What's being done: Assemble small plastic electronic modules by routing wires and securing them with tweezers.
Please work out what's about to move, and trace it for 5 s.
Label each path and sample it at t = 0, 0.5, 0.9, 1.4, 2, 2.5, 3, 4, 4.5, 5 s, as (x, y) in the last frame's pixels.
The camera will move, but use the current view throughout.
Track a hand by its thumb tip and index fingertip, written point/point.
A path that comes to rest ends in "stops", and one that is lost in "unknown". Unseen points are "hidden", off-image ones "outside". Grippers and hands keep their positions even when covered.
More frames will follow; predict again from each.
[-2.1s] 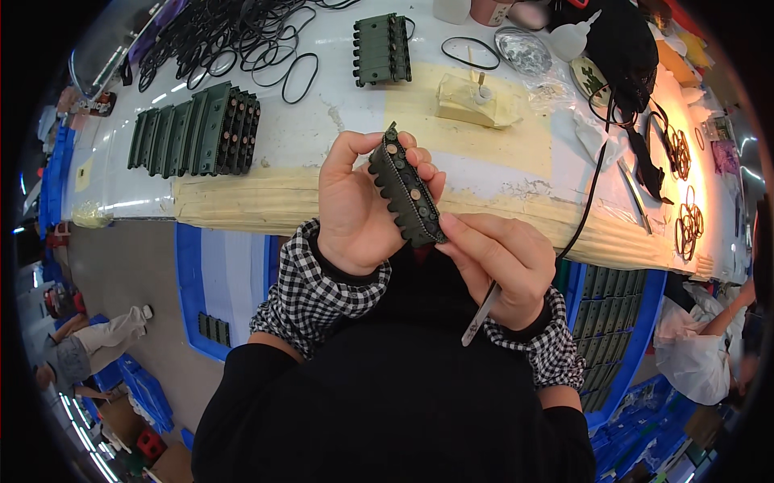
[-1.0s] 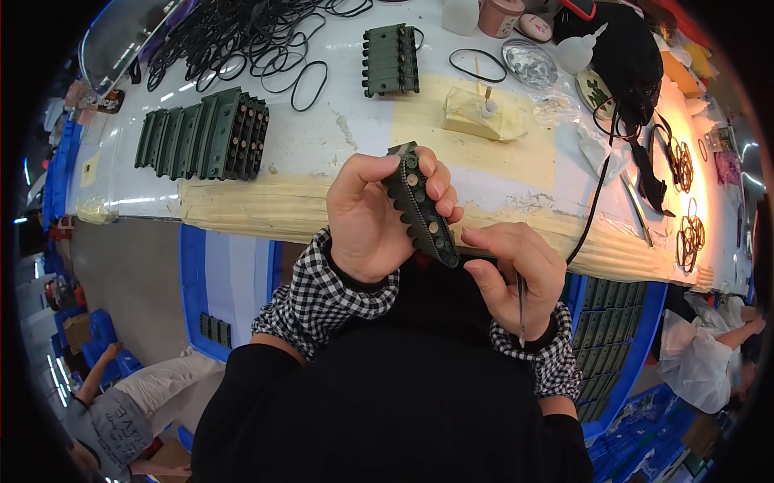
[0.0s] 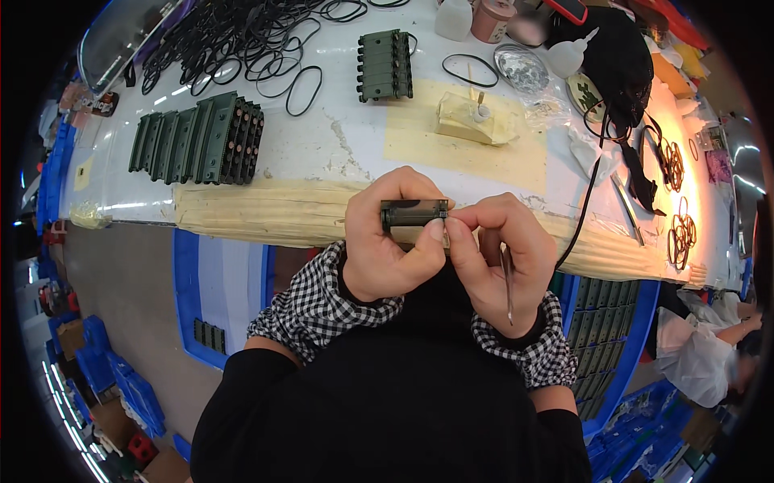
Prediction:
green plastic tank chassis with track: (415, 214) (429, 236) (429, 236) (429, 236) (429, 241) (432, 251) (424, 221) (431, 230) (434, 231) (417, 226)
metal tweezers: (507, 280) (563, 272) (531, 253) (522, 258) (532, 255) (540, 259) (568, 244) (512, 231) (507, 228) (523, 132)
left hand: (434, 226)/(437, 206) (406, 192)/(442, 201) (407, 193)/(445, 200) (413, 196)/(440, 206) (414, 196)/(448, 208) (423, 206)/(456, 220) (437, 224)/(444, 217) (453, 238)/(441, 222) (449, 231)/(437, 220) (392, 179)/(426, 197)
right hand: (450, 225)/(461, 218) (636, 292)/(516, 230) (499, 251)/(494, 210) (484, 238)/(481, 218) (486, 257)/(490, 218) (486, 258)/(487, 233) (512, 240)/(509, 220) (467, 234)/(479, 209) (463, 231)/(472, 206) (497, 108)/(504, 95)

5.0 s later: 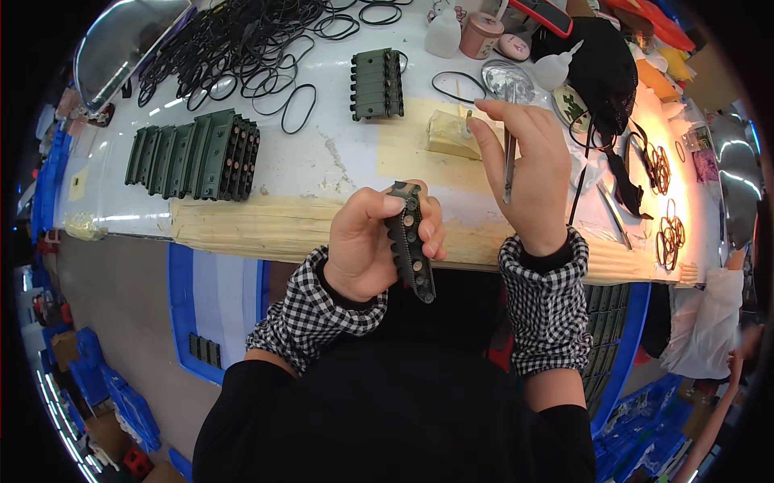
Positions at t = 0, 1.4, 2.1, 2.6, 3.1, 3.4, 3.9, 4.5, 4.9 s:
green plastic tank chassis with track: (410, 242) (413, 254) (414, 255) (413, 249) (416, 251) (415, 253) (395, 214) (407, 218) (404, 220)
metal tweezers: (509, 147) (512, 205) (514, 205) (520, 161) (518, 200) (512, 202) (516, 161) (517, 206) (511, 208)
thin glue applicator needle: (472, 116) (449, 195) (449, 196) (483, 126) (450, 200) (448, 200) (484, 125) (448, 209) (446, 211)
left hand: (385, 197)/(418, 213) (388, 206)/(424, 228) (389, 204)/(422, 227) (390, 199)/(421, 216) (392, 201)/(426, 213) (392, 202)/(424, 217) (422, 228)/(411, 211) (425, 229)/(411, 215) unknown
right hand: (484, 125)/(491, 113) (484, 172)/(475, 175) (487, 176)/(477, 178) (501, 116)/(508, 117) (484, 177)/(480, 173) (483, 179)/(470, 179) (497, 118)/(506, 116) (473, 190)/(475, 188) (464, 192)/(468, 193)

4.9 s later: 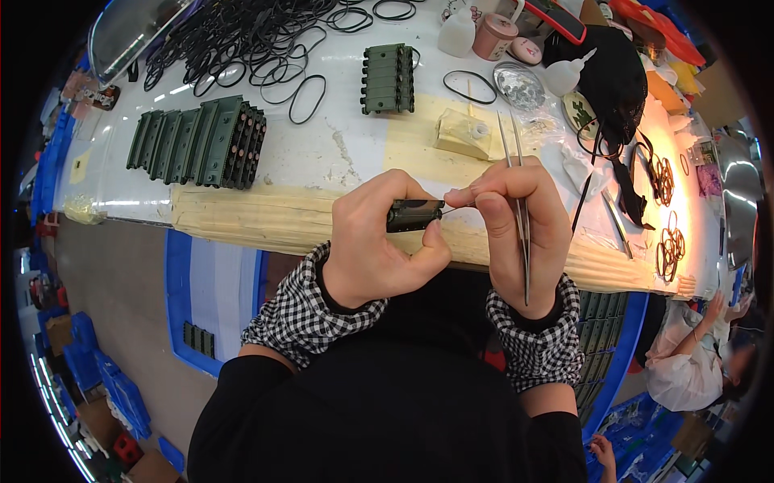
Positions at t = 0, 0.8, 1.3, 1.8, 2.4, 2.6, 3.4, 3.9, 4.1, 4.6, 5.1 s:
green plastic tank chassis with track: (410, 216) (403, 221) (411, 232) (411, 237) (411, 251) (411, 253) (415, 261) (415, 262) (421, 266) (423, 235) (428, 237)
metal tweezers: (520, 210) (508, 161) (517, 241) (509, 246) (511, 255) (512, 253) (531, 261) (532, 256) (539, 269) (678, 207) (681, 177)
thin glue applicator needle: (456, 209) (482, 118) stops
right hand: (473, 191)/(477, 192) (491, 124)/(500, 112) (472, 230)/(470, 200) (461, 233)/(457, 210) (460, 244)/(459, 218) (462, 244)/(460, 218) (467, 259)/(466, 234) (469, 259)/(472, 235) (468, 269)/(473, 244) (666, 203)/(661, 196) (669, 182)/(672, 188)

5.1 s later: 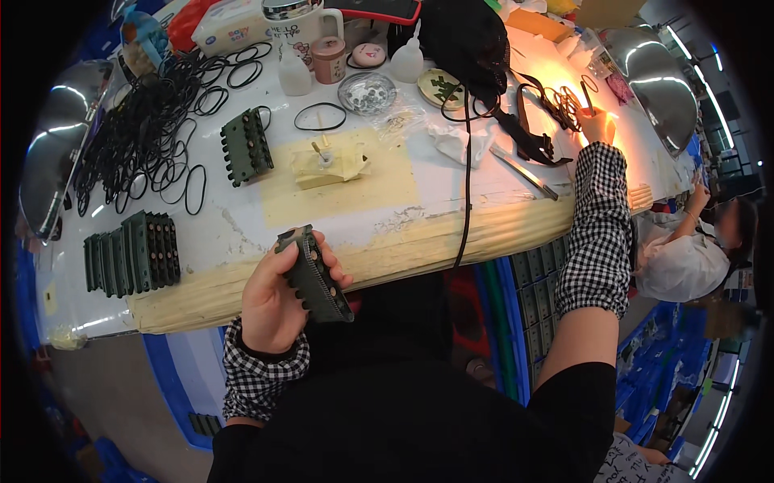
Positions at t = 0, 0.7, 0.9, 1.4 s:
metal tweezers: (588, 97) (582, 88) (593, 92) (445, 190)
black rubber track loop: hidden (588, 84) (577, 87) (383, 239)
left hand: (284, 244)/(317, 236) (278, 240)/(311, 231) (278, 238)/(314, 227) (301, 240)/(354, 231)
right hand: (578, 107)/(584, 111) (585, 95)/(590, 94) (565, 95)/(569, 93) (407, 210)/(393, 225)

